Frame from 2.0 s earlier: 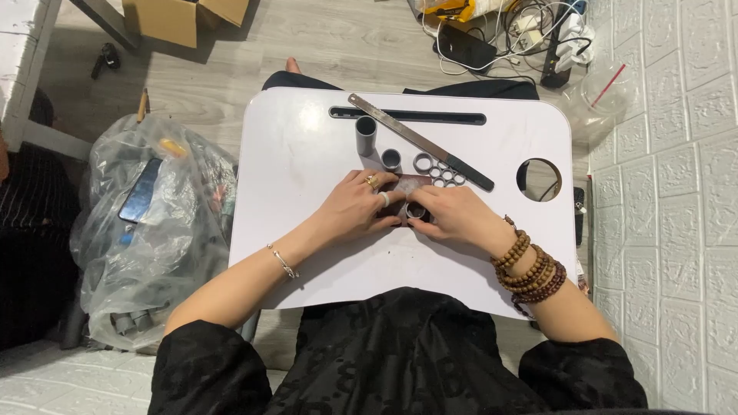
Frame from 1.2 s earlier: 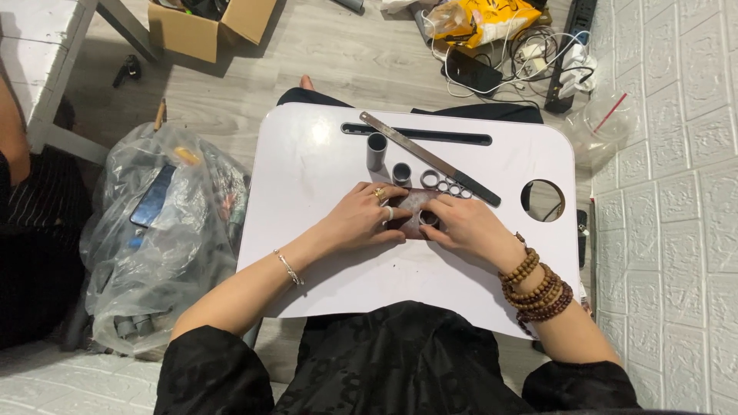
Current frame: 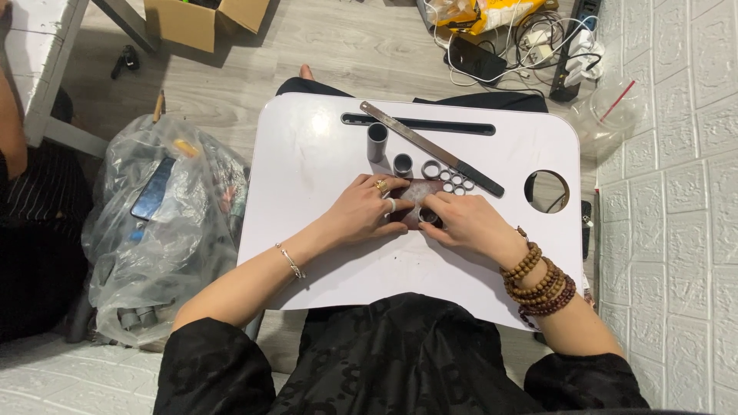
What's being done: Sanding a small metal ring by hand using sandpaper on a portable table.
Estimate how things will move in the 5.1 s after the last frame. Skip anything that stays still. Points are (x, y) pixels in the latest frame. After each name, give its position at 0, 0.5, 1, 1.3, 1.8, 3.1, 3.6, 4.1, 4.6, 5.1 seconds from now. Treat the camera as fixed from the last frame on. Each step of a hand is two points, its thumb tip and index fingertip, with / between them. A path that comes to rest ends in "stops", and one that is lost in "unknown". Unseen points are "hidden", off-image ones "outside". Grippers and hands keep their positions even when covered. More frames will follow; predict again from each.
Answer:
short gray pipe ring: (428, 216) (423, 213) (422, 217) (424, 215) (425, 214) (438, 203) (435, 203) (430, 212) (427, 209) (422, 207)
right hand: (423, 225)/(427, 207) (421, 222)/(425, 205) (418, 226)/(421, 208) (421, 224)/(423, 207) (420, 227)/(422, 206) (433, 218)/(441, 199) (431, 219)/(440, 200) (424, 222)/(426, 204) (420, 222)/(425, 201) (417, 218)/(420, 197)

